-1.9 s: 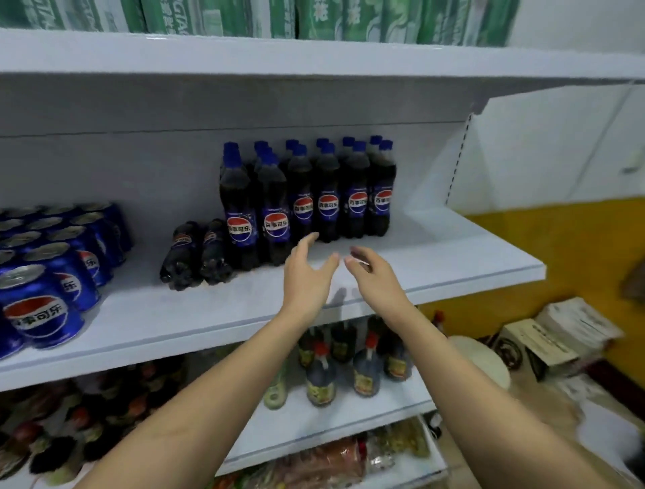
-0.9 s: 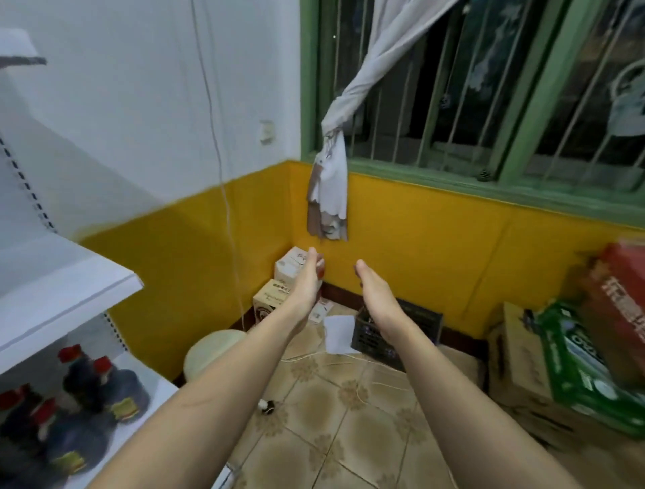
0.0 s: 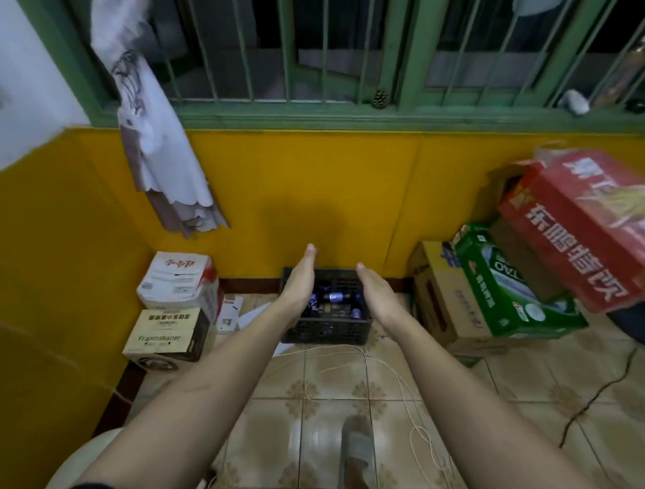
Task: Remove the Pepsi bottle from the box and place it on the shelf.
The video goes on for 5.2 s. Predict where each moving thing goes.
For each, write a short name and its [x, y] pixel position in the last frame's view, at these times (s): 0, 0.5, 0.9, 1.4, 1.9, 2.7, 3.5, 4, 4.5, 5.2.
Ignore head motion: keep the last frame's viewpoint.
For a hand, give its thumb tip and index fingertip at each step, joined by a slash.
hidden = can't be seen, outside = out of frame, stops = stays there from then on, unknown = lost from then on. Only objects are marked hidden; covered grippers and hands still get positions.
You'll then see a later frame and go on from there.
Pepsi bottle with blue cap: hidden hidden hidden [305, 269] [311, 299] [304, 299] [290, 223] [236, 142] [199, 146] [142, 248]
Pepsi bottle with blue cap: hidden hidden hidden [313, 298] [313, 298] [318, 300] [308, 211] [269, 136] [245, 107] [187, 182]
left hand: [313, 242]/[320, 246] [315, 219]/[320, 228] [298, 234]/[303, 244] [306, 295]/[308, 295] [311, 307]/[307, 294] [308, 293]/[312, 297] [286, 213]/[296, 223] [242, 120]/[247, 140] [217, 125]/[211, 136] [180, 224]/[144, 241]
right hand: [360, 261]/[359, 264] [347, 227]/[343, 240] [326, 235]/[325, 244] [317, 296]/[316, 301] [316, 307]/[317, 312] [316, 305]/[316, 308] [309, 215]/[303, 222] [258, 147]/[267, 144] [248, 115]/[242, 101] [199, 192]/[163, 174]

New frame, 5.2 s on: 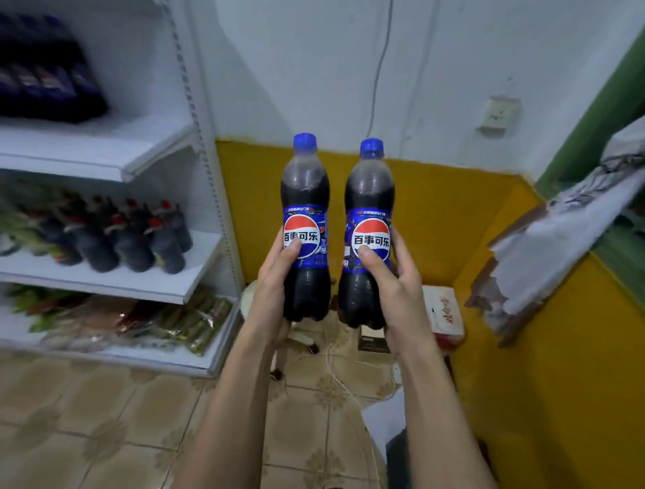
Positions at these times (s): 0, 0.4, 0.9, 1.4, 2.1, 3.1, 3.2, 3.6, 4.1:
Pepsi bottle with blue cap: [304, 232] outside outside outside outside outside outside outside outside
Pepsi bottle with blue cap: [368, 237] [62, 277] outside outside outside outside outside outside outside
left hand: [307, 241]/[312, 232] outside/[12, 289] outside outside outside outside outside outside outside
right hand: [358, 249]/[377, 220] [57, 296]/[107, 244] outside outside outside outside outside/[2, 100] outside outside/[11, 94]

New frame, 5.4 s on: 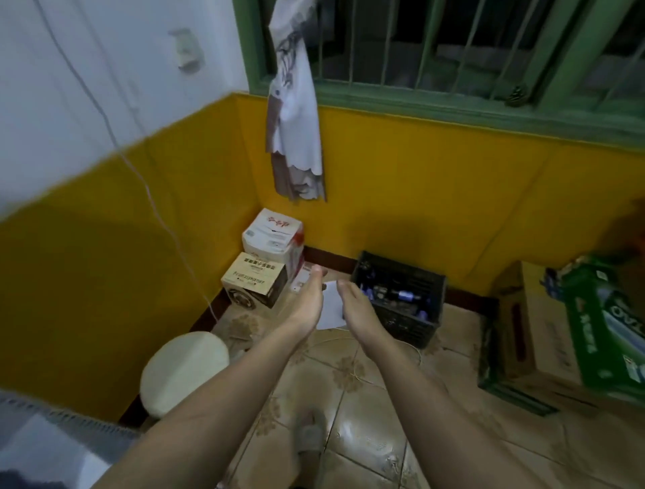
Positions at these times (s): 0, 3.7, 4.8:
Pepsi bottle with blue cap: hidden [400, 141] [354, 135]
Pepsi bottle with blue cap: hidden [418, 164] [398, 109]
left hand: [319, 261]/[331, 268] [404, 137]/[412, 150] [346, 131]/[356, 135]
right hand: [339, 277]/[332, 278] [421, 149]/[415, 164] [403, 99]/[385, 115]

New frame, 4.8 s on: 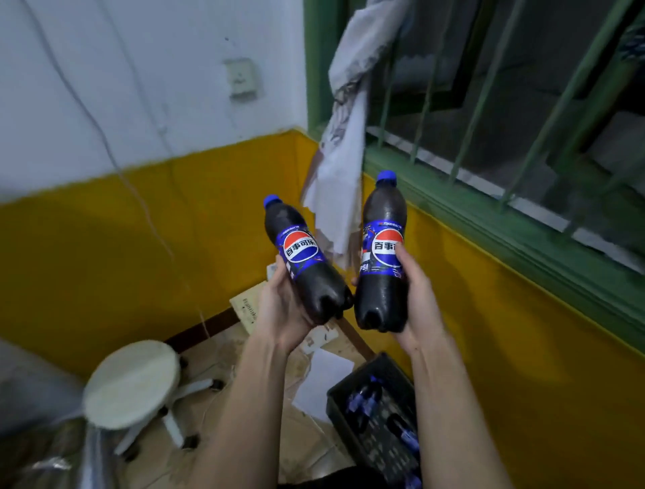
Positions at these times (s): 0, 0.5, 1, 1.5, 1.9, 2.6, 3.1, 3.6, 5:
Pepsi bottle with blue cap: [305, 260] outside hidden hidden hidden hidden hidden hidden outside
Pepsi bottle with blue cap: [383, 253] outside hidden hidden hidden hidden hidden outside outside
left hand: [284, 256]/[317, 257] outside/[14, 376] unknown
right hand: [390, 244]/[363, 252] outside/[36, 328] unknown

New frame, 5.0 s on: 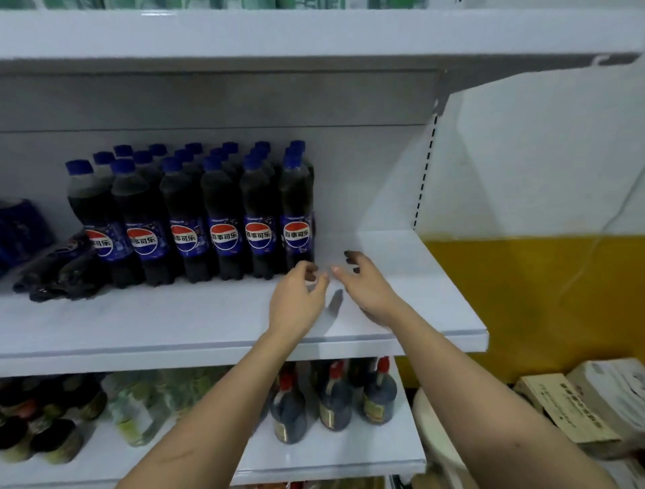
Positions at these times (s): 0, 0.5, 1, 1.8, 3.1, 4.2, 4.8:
left hand: [326, 269]/[318, 267] outside outside outside outside outside outside
right hand: [333, 263]/[345, 250] outside outside outside outside outside outside

